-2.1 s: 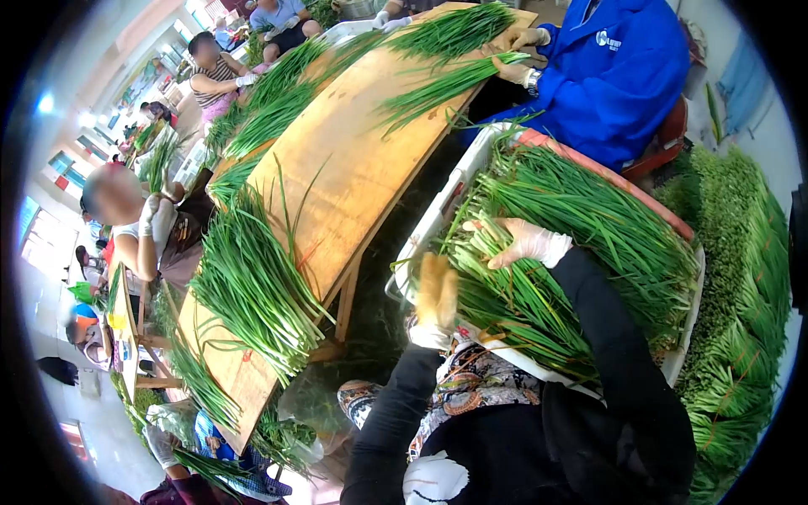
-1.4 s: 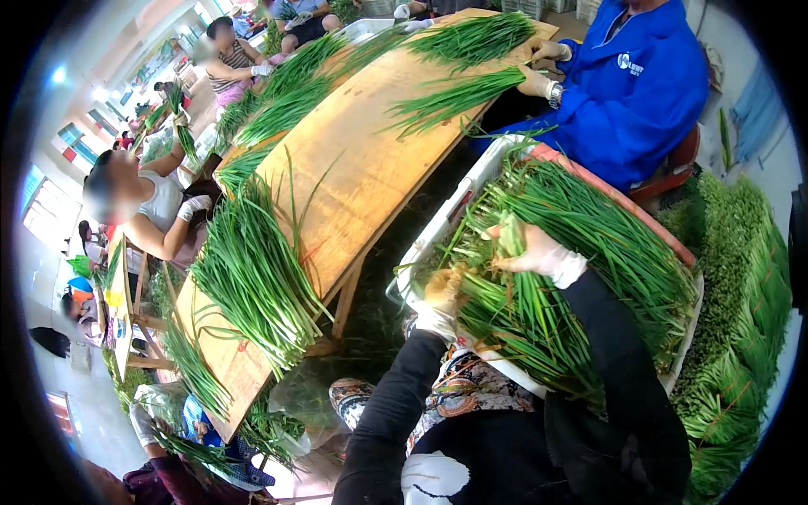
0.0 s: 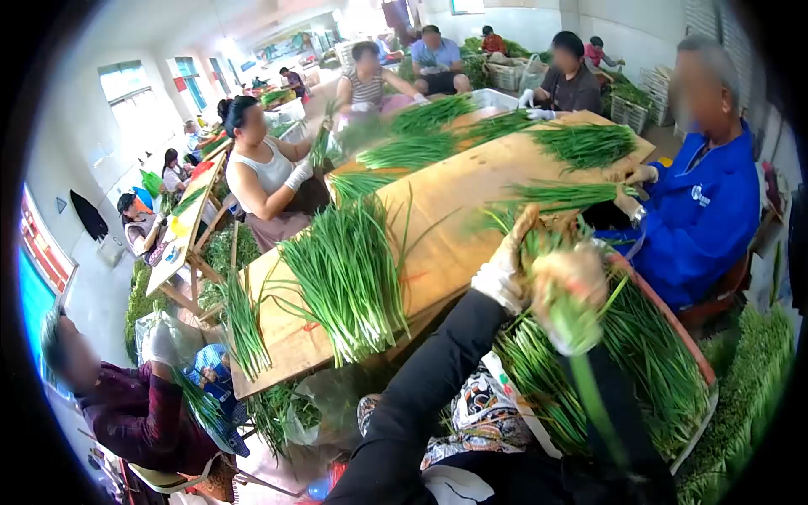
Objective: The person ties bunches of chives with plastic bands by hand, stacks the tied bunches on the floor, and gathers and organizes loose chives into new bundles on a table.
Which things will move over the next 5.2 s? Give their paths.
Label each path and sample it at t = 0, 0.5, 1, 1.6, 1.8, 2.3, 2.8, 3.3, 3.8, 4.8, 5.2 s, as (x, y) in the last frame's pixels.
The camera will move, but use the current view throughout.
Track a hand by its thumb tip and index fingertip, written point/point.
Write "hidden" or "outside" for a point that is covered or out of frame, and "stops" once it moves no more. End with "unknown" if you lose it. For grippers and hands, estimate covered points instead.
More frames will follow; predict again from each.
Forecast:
bunch of green chives: (555, 259) (460, 231) (465, 236) (433, 124) (444, 119) (447, 135) (457, 149) (463, 157) (512, 219) (456, 302) (477, 277)
left hand: (525, 202)/(567, 215) (459, 241)/(457, 248) (420, 218)/(424, 232) (446, 158)/(447, 152) (458, 132)/(455, 120) (450, 108)/(451, 94) (464, 126)/(449, 80) (480, 191)/(441, 122) (446, 337)/(449, 324) (369, 386)/(386, 386) (400, 407)/(385, 388)
right hand: (555, 249)/(574, 220) (466, 317)/(456, 289) (526, 217)/(520, 218) (437, 191)/(439, 159) (445, 171)/(449, 131) (430, 134)/(422, 107) (433, 112)/(428, 103) (434, 134)/(429, 128) (485, 44)/(472, 53) (510, 180)/(501, 186) (519, 153)/(510, 156)

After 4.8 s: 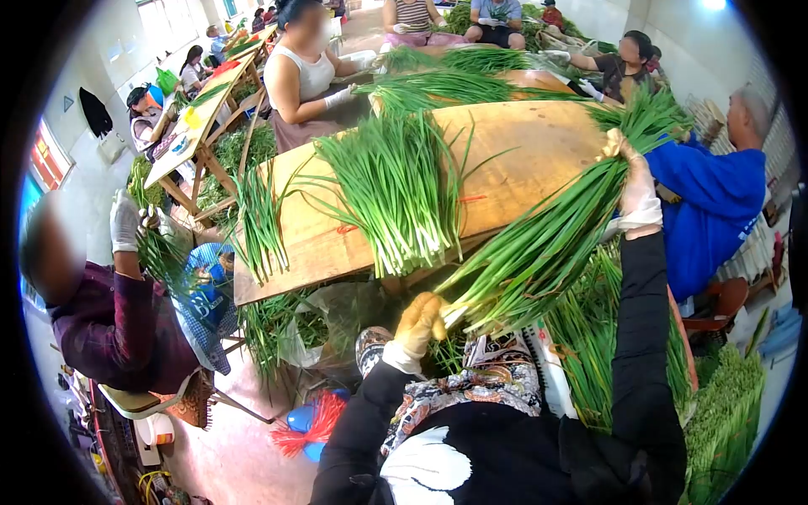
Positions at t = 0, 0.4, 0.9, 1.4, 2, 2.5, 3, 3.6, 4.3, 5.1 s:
bunch of green chives: (555, 227) (564, 213) (563, 205) (576, 216) (601, 215) (582, 229) (583, 245) (579, 243) (572, 261) (574, 245)
left hand: (434, 304)/(448, 308) (469, 332)/(459, 307) (491, 300)/(503, 268) (490, 324)/(494, 314) (422, 343)/(420, 332) (476, 273)/(476, 272) (472, 288)/(466, 273) (404, 335)/(412, 334) (465, 317)/(457, 310) (440, 330)/(441, 317)
right hand: (620, 136)/(608, 139) (632, 117)/(623, 117) (598, 100)/(586, 102) (622, 110)/(609, 102) (692, 131)/(682, 133) (671, 146)/(664, 156) (662, 169)/(656, 186) (672, 174)/(669, 181) (657, 180)/(651, 190) (642, 153)/(638, 163)

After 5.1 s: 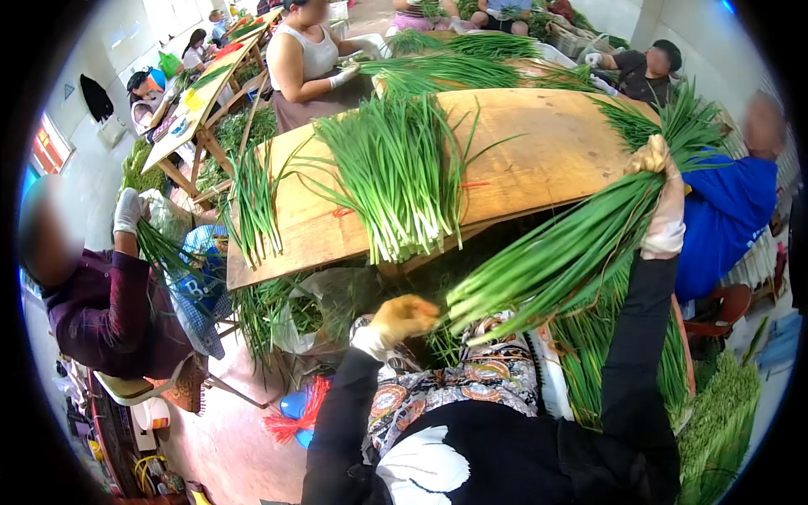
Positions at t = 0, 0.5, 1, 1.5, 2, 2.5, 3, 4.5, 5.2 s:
bunch of green chives: (583, 240) (568, 220) (573, 195) (604, 190) (530, 133) (409, 214) (402, 251) (350, 275) (352, 210)
left hand: (437, 321)/(439, 307) (474, 319)/(454, 302) (497, 279)/(514, 251) (391, 339)/(388, 337) (583, 185)/(534, 112) (307, 156)/(329, 124) (286, 218)/(297, 204) (213, 243)/(213, 229) (242, 203)/(253, 191)
right hand: (660, 147)/(656, 157) (637, 129)/(629, 131) (626, 116)/(617, 119) (670, 115)/(661, 118) (504, 55)/(469, 20) (515, 250)/(498, 217) (535, 226)/(528, 236) (498, 249)/(480, 247) (462, 279)/(422, 238)

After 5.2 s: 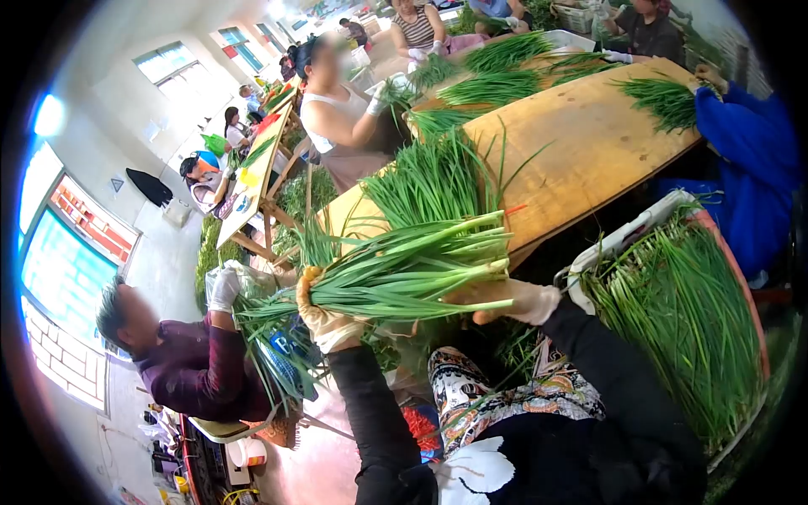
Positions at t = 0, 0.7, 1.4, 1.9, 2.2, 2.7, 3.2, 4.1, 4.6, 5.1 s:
bunch of green chives: (385, 275) (371, 295) (387, 304) (397, 303) (388, 312) (388, 325) (359, 321) (357, 347) (453, 266) (571, 139)
left hand: (301, 283)/(308, 272) (288, 297)/(288, 287) (310, 308)/(318, 283) (321, 300)/(325, 277) (312, 310)/(317, 291) (300, 319)/(305, 306) (250, 325)/(253, 313) (262, 331)/(270, 313) (422, 233)/(434, 213) (514, 123)/(516, 97)
right hand: (483, 318)/(450, 285) (578, 356)/(557, 344) (508, 281)/(508, 266) (499, 289)/(504, 275) (514, 292)/(505, 283) (567, 298)/(567, 298) (527, 360)/(518, 335) (585, 349)/(578, 356) (535, 376)/(509, 279) (600, 195)/(604, 148)

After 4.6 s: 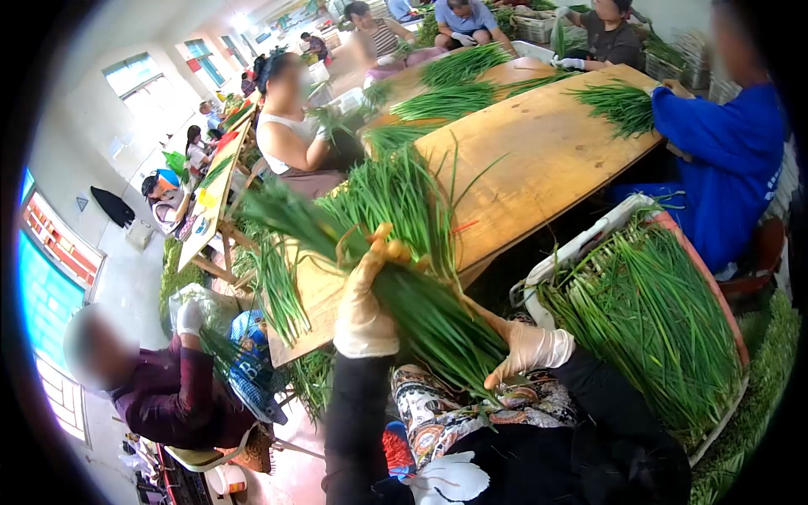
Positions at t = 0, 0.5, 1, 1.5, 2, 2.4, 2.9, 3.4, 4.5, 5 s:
bunch of green chives: (398, 290) (525, 149) (535, 179) (547, 150) (549, 162) stops
small bunch of green chives: hidden hidden hidden (516, 210) (512, 214) (503, 228) (502, 231) (501, 226) (496, 237) (492, 218)
left hand: (367, 258)/(381, 235) (465, 137)/(468, 111) (531, 242)/(530, 247) (536, 243)/(541, 240) (525, 259)/(526, 257) (510, 271)/(525, 264) (520, 287)/(522, 279) (516, 275)/(528, 268) (504, 295)/(513, 285) (518, 268)/(522, 263)
right hand: (493, 393)/(461, 297) (554, 207)/(558, 158) (550, 220)/(577, 202) (571, 202)/(584, 178) (527, 273)/(538, 271) (551, 266)/(558, 259) (551, 193)/(547, 205) (549, 199)/(549, 203) (570, 248)/(558, 248) (543, 277)/(560, 293)

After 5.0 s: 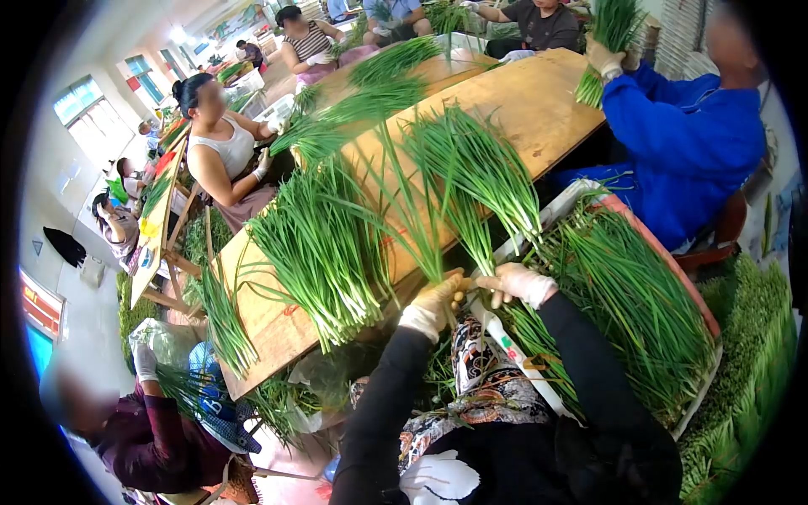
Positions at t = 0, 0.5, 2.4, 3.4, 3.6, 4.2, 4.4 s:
small bunch of green chives: (419, 227) (433, 221) (435, 236) (409, 223) (419, 234) (423, 216) (423, 219)
left hand: (452, 278)/(458, 270) (462, 267)/(465, 260) (458, 286)/(463, 284) (434, 259)/(440, 248) (451, 271)/(466, 272) (455, 256)/(462, 250) (461, 255)/(469, 253)
right hand: (482, 282)/(503, 295) (506, 231)/(528, 215) (472, 307)/(475, 308) (491, 380)/(484, 382) (506, 276)/(510, 283) (497, 204)/(499, 208) (476, 280)/(486, 271)

